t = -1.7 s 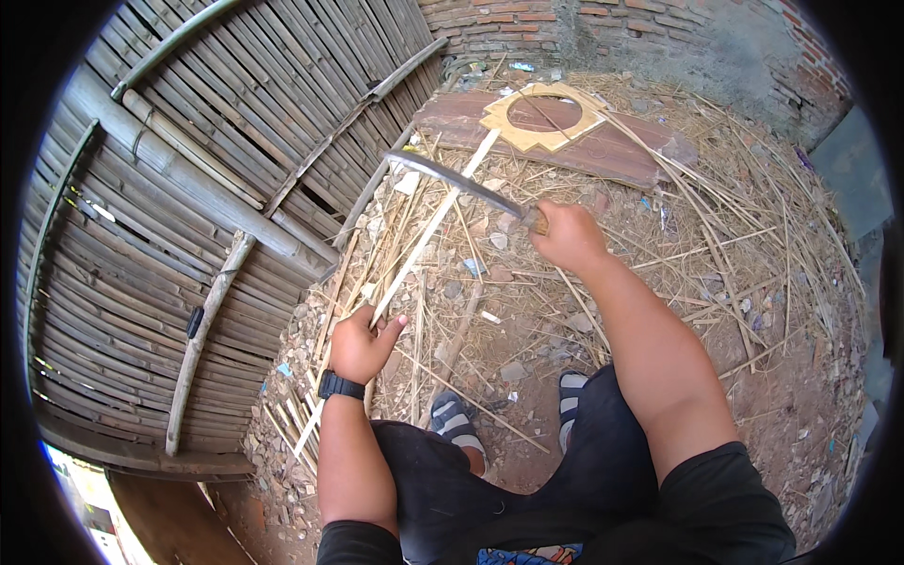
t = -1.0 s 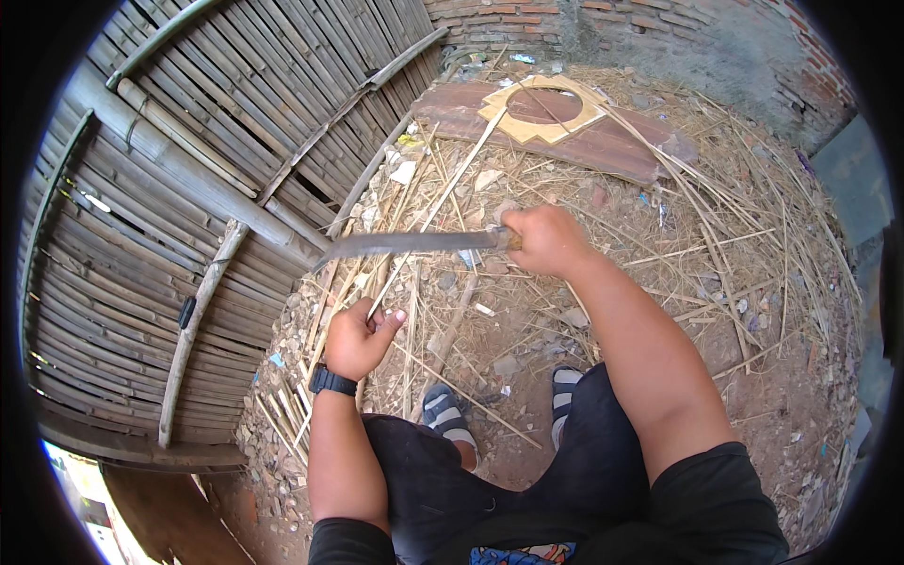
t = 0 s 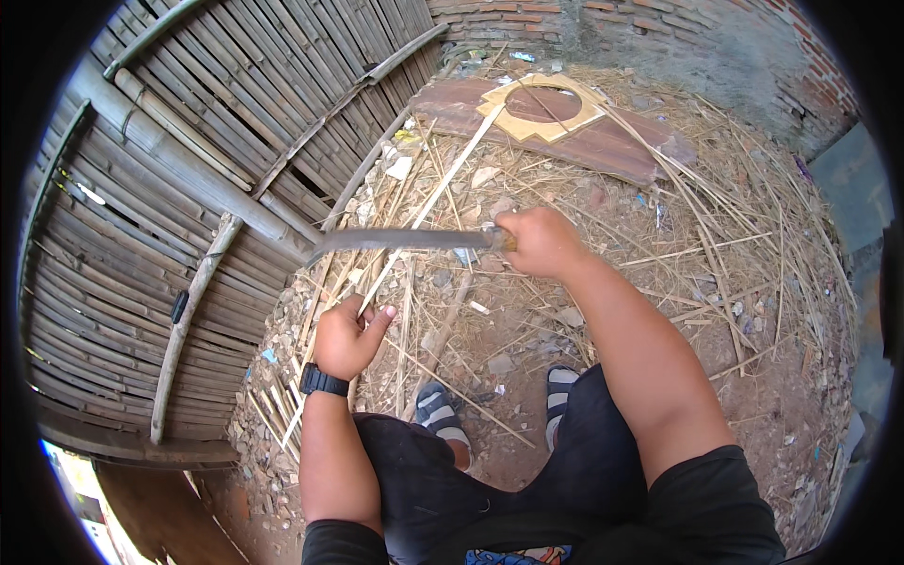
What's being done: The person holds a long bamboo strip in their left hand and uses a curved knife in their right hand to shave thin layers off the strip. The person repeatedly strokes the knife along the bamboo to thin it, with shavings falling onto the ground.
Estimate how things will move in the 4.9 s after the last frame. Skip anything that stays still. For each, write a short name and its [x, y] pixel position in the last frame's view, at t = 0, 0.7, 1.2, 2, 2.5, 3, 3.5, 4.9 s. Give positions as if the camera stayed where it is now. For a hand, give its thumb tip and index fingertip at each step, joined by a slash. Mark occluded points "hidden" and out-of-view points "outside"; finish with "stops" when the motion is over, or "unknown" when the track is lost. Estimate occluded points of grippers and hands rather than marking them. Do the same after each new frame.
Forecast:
curved knife with wooden handle: [414, 239] [432, 203] [448, 181] [460, 172] [418, 207] [396, 244] [398, 248] [460, 180]
long pale bamboo strip: [390, 264] [379, 260] [380, 278] [392, 284] [389, 279] [384, 273] [386, 275] [390, 286]
right hand: [505, 248]/[505, 229] [488, 245]/[508, 222] [496, 228]/[513, 217] [502, 219]/[521, 215] [479, 245]/[494, 234] [467, 269]/[485, 251] [473, 267]/[490, 249] [517, 240]/[513, 219]

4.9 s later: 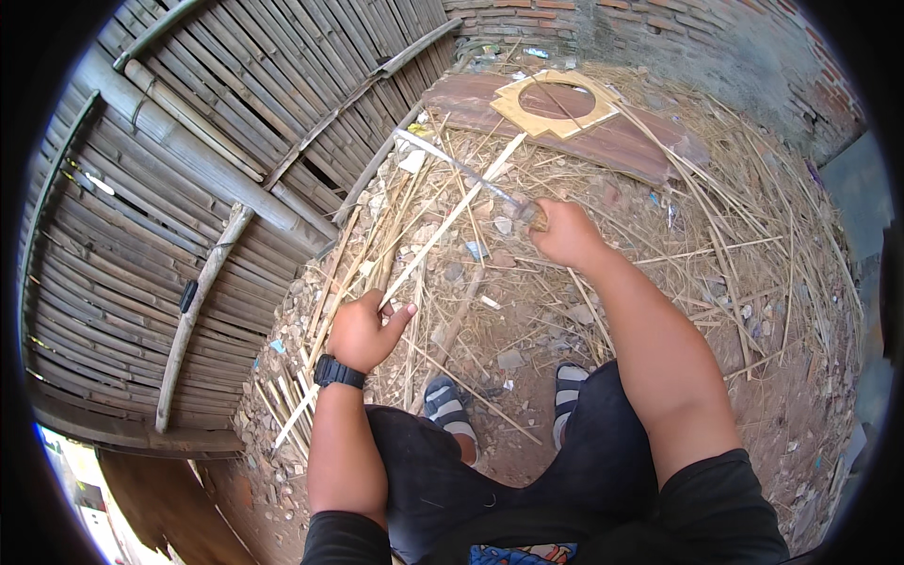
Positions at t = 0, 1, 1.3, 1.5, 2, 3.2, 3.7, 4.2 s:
curved knife with wooden handle: [473, 174] [429, 235] [423, 233] [483, 160] [489, 149] [460, 176] [505, 142] [481, 155]
long pale bamboo strip: [401, 278] [385, 261] [386, 260] [389, 264] [392, 260] [408, 263] [404, 263] [396, 259]
left hand: [411, 309]/[382, 315] [396, 295]/[372, 306] [397, 295]/[372, 308] [398, 298]/[372, 310] [396, 296]/[372, 310] [415, 311]/[389, 322] [408, 304]/[380, 314] [402, 298]/[375, 310]
right hand: [529, 235]/[526, 214] [526, 251]/[524, 234] [511, 254]/[513, 234] [543, 224]/[547, 205] [546, 221]/[552, 203] [532, 228]/[536, 209] [548, 211]/[550, 190] [545, 220]/[547, 202]

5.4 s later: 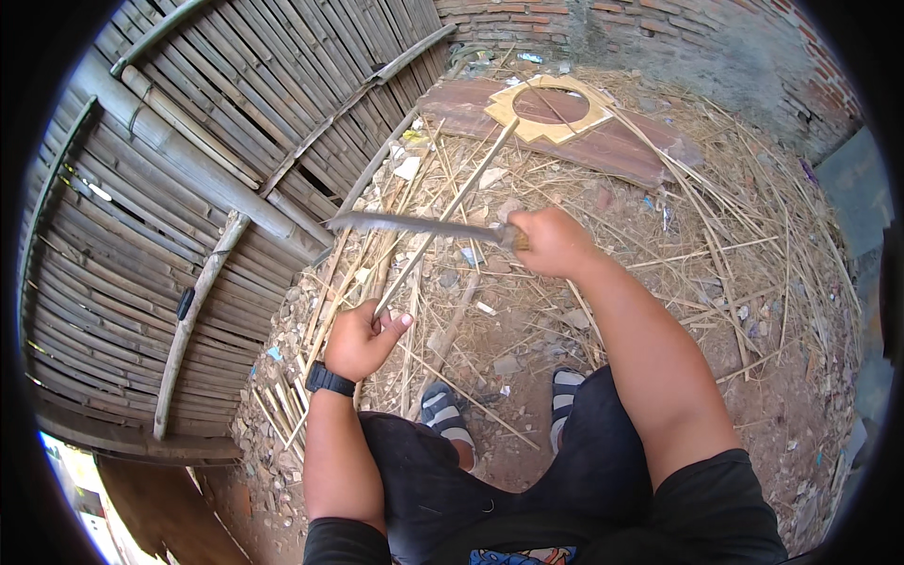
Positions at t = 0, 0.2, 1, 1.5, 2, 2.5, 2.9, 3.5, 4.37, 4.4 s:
curved knife with wooden handle: [429, 226] [480, 166] [482, 161] [476, 176] [462, 190] [429, 231] [418, 250] [473, 157] [494, 141] [503, 131]
long pale bamboo strip: [403, 275] [398, 278] [403, 275] [397, 285] [396, 269] [397, 248] [395, 261] [409, 263] [395, 258] [394, 257]
left hand: [409, 322]/[382, 331] [406, 319]/[379, 331] [407, 321]/[381, 329] [406, 322]/[380, 330] [370, 299]/[375, 316] [371, 298]/[369, 309] [378, 294]/[371, 300] [388, 295]/[383, 310] [375, 292]/[371, 309] [374, 292]/[370, 309]
right hand: [515, 255]/[513, 235] [532, 230]/[536, 213] [531, 225]/[536, 210] [539, 233]/[543, 220] [541, 236]/[543, 219] [531, 251]/[521, 227] [521, 258]/[517, 239] [532, 224]/[538, 208] [542, 216]/[547, 195] [546, 211]/[552, 192]

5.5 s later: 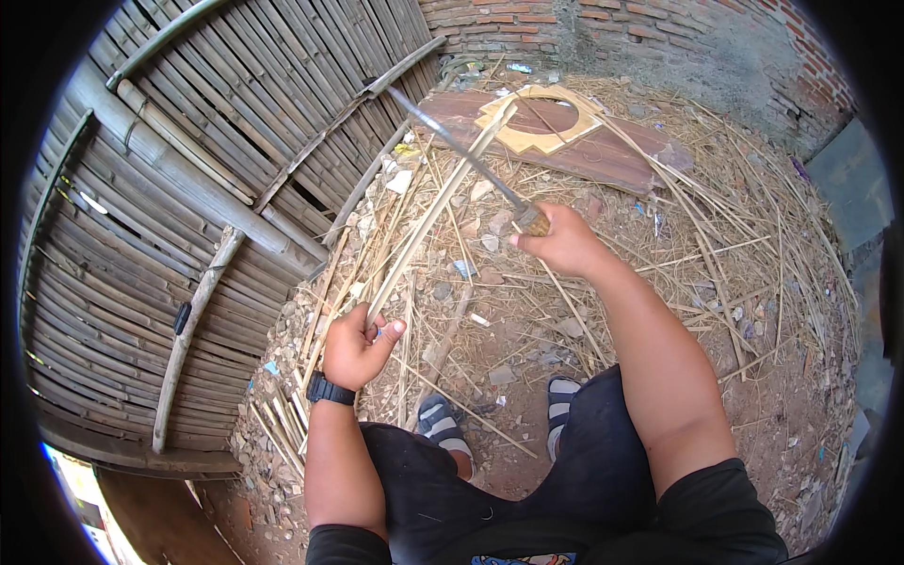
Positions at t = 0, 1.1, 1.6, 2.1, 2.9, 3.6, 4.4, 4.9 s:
curved knife with wooden handle: [472, 160] [407, 275] [433, 214] [461, 173] [405, 252] [478, 160] [421, 238] [464, 170]
right hand: [512, 243]/[520, 222] [500, 278]/[497, 260] [518, 248]/[523, 230] [533, 232]/[539, 213] [499, 258]/[495, 238] [537, 225]/[541, 214] [515, 254]/[516, 239] [528, 230]/[532, 216]

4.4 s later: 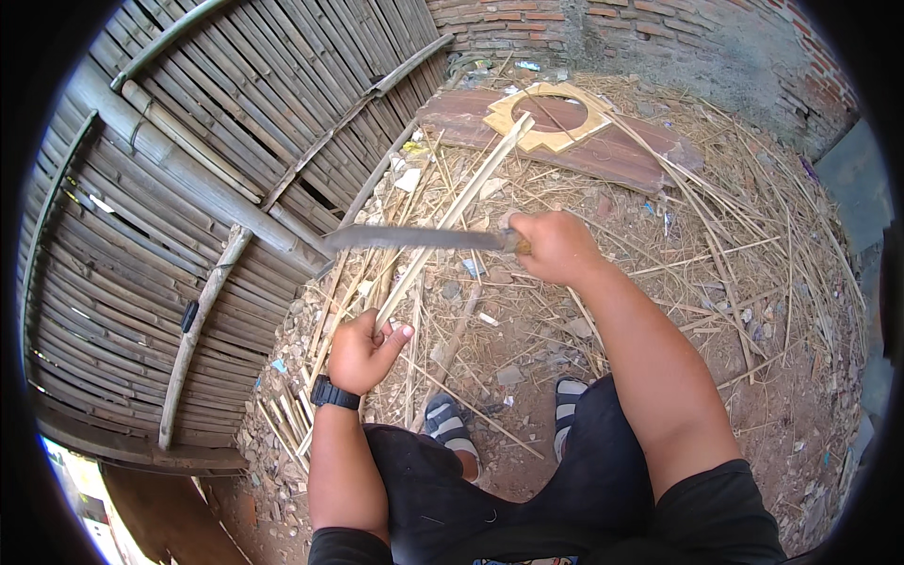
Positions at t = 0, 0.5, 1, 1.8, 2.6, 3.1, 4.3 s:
curved knife with wooden handle: [428, 237] [471, 169] [475, 170] [426, 249] [449, 211] [466, 192] [426, 253]
right hand: [523, 254]/[524, 238] [536, 230]/[540, 215] [538, 232]/[539, 205] [526, 256]/[521, 239] [524, 255]/[528, 240] [536, 245]/[538, 224] [523, 261]/[524, 246]

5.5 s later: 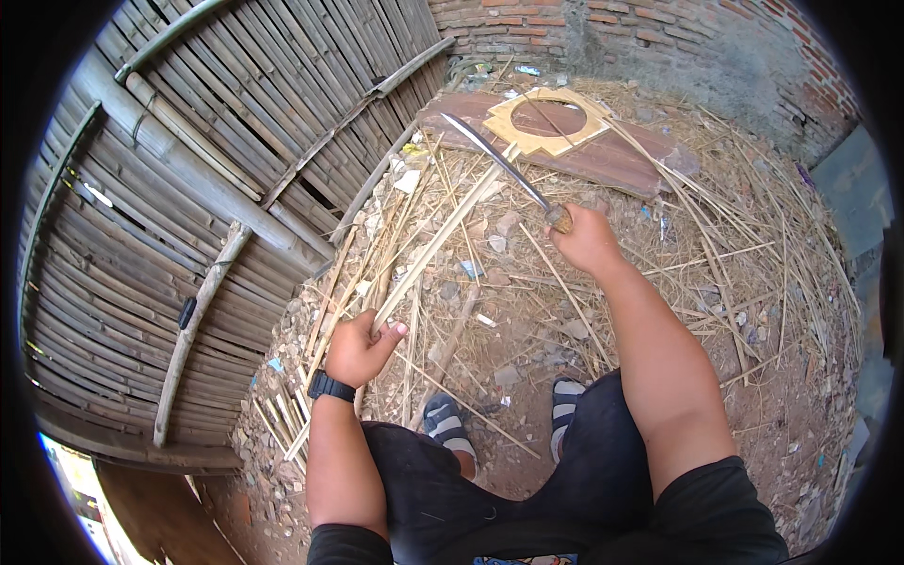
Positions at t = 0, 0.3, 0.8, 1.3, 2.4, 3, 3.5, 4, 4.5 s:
curved knife with wooden handle: [510, 168] [431, 268] [488, 181] [480, 175] [512, 152] [506, 153] [507, 149] [504, 147] [457, 193]
long pale bamboo strip: [401, 287] [404, 282] [406, 276] [413, 281] [399, 272] [401, 269] [398, 266] [402, 267] [411, 264]
left hand: [404, 328]/[379, 338] [404, 327]/[382, 338] [382, 309]/[382, 328] [385, 313]/[386, 341] [377, 307]/[372, 327] [377, 306]/[370, 328] [375, 305]/[367, 328] [379, 305]/[373, 327] [379, 312]/[384, 338]
right hand: [544, 230]/[555, 220] [520, 271]/[514, 249] [554, 231]/[555, 209] [549, 231]/[548, 203] [551, 224]/[566, 201] [550, 219]/[564, 206] [548, 217]/[562, 199] [538, 224]/[550, 206] [522, 240]/[536, 209]

